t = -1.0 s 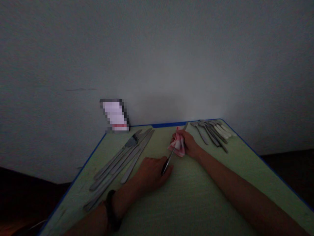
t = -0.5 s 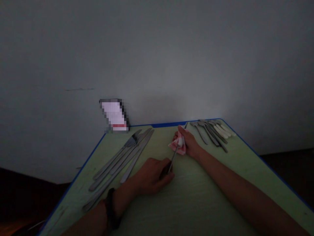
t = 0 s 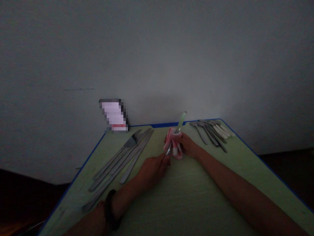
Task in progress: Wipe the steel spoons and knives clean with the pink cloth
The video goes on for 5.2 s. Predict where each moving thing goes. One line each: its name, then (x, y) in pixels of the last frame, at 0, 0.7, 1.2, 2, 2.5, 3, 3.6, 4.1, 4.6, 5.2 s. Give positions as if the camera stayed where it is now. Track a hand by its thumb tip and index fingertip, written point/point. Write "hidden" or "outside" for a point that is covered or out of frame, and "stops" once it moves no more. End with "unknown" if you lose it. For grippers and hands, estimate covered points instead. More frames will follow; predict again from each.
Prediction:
pink and white checked cloth: (174, 143) (174, 143) (172, 140) (171, 151) hidden hidden (171, 142) (174, 135) (176, 135) (177, 135)
steel table knife: (173, 140) (173, 140) (172, 138) (173, 136) (171, 135) (172, 135) (169, 139) (169, 145) (170, 151) (170, 151)
left hand: (169, 158)/(168, 167) (169, 158)/(168, 168) (168, 155)/(170, 162) (170, 161)/(168, 170) (170, 156)/(167, 173) (172, 161)/(168, 169) (163, 157)/(165, 160) (168, 157)/(169, 160) (169, 157)/(170, 162) (166, 154)/(172, 159)
right hand: (172, 137)/(169, 140) (177, 137)/(175, 138) (173, 134)/(169, 138) (169, 149)/(165, 147) unknown

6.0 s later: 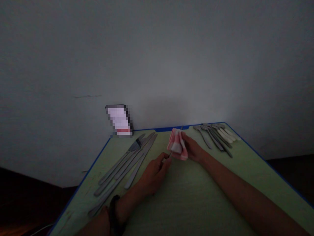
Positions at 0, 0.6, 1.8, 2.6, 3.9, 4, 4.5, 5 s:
steel table knife: (169, 157) (169, 157) (169, 154) (169, 161) (168, 161) (168, 161) (168, 163) (171, 164)
left hand: (171, 159)/(171, 164) (173, 161)/(172, 163) (171, 158)/(171, 161) (174, 163)/(168, 176) (172, 160)/(169, 175) (172, 161)/(170, 174) (173, 167)/(174, 168) (174, 169)/(172, 172)
right hand: (181, 133)/(176, 138) (179, 137)/(177, 141) (182, 134)/(178, 135) (179, 139)/(173, 140) (178, 136)/(173, 136) (178, 137)/(172, 138) (174, 140)/(172, 143) (178, 136)/(174, 140)

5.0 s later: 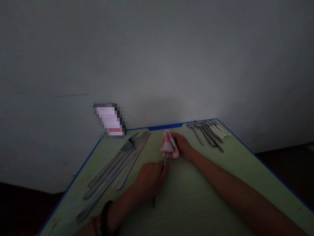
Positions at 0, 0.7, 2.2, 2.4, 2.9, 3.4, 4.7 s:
pink and white checked cloth: (169, 144) (168, 144) (167, 143) (166, 145) (180, 135) (178, 137) (171, 168)
steel table knife: (164, 162) (164, 161) (164, 148) (163, 147) (171, 151) (171, 151) (150, 149)
left hand: (168, 167)/(166, 170) (167, 164)/(162, 177) (164, 156)/(168, 161) (164, 156)/(168, 163) (167, 163)/(170, 171) (166, 162)/(169, 170) (153, 146)/(151, 161)
right hand: (171, 134)/(168, 138) (169, 134)/(165, 137) (171, 133)/(166, 137) (168, 135)/(165, 140) (184, 124)/(176, 129) (185, 126)/(176, 133) (158, 160)/(164, 166)

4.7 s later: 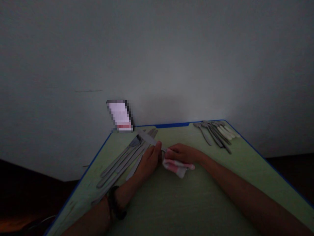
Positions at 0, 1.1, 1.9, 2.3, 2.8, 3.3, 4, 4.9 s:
pink and white checked cloth: (177, 165) (180, 171) (182, 174) (180, 170) stops
steel table knife: (158, 146) (147, 146) (188, 138) (194, 145) (196, 143) (199, 142) stops
left hand: (161, 143)/(158, 157) (144, 136)/(146, 151) (178, 169)/(176, 162) (177, 164)/(177, 161) stops
right hand: (165, 156)/(171, 162) (173, 158)/(170, 146) (194, 142)/(193, 148) (199, 151)/(193, 143) (202, 152)/(196, 143) (203, 151)/(198, 143) (200, 152)/(195, 142) (196, 150)/(197, 141)

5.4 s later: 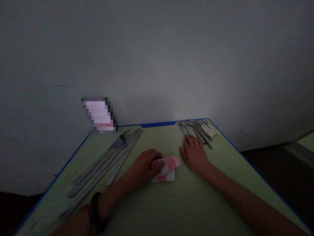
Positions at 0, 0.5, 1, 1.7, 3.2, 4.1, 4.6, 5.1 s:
pink and white checked cloth: (165, 168) (164, 165) (163, 157) (163, 155) (163, 153) (162, 136) (165, 132) (165, 136)
steel table knife: (126, 156) (126, 156) (126, 155) (133, 152) (135, 152) (140, 155) stops
left hand: (163, 163)/(163, 161) (160, 158)/(160, 158) (147, 156)/(145, 148) (149, 158)/(149, 147) (149, 159)/(148, 147) (136, 157)/(140, 156) unknown
right hand: (182, 148)/(183, 139) (171, 163)/(166, 150) (170, 158)/(168, 151) (168, 161)/(167, 149) (172, 155)/(169, 147) (171, 134)/(170, 140) (173, 134)/(171, 136) (174, 138)/(170, 136)

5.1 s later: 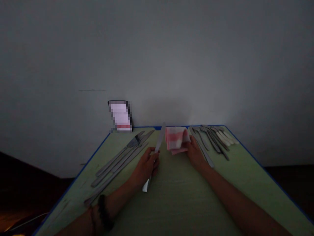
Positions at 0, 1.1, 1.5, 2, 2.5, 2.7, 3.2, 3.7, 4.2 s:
pink and white checked cloth: (177, 140) (168, 153) (169, 160) (168, 158) (166, 157) (167, 156) (166, 155) (167, 155) (176, 149)
left hand: (159, 153)/(160, 154) (164, 151)/(164, 159) (166, 154)/(167, 160) (164, 153)/(165, 161) unknown
right hand: (187, 143)/(183, 140) (176, 153)/(173, 153) (177, 160)/(173, 158) (175, 159)/(170, 156) (175, 155)/(171, 155) (175, 156)/(170, 155) (175, 154)/(172, 151) (174, 155)/(174, 149) (179, 146)/(179, 146)

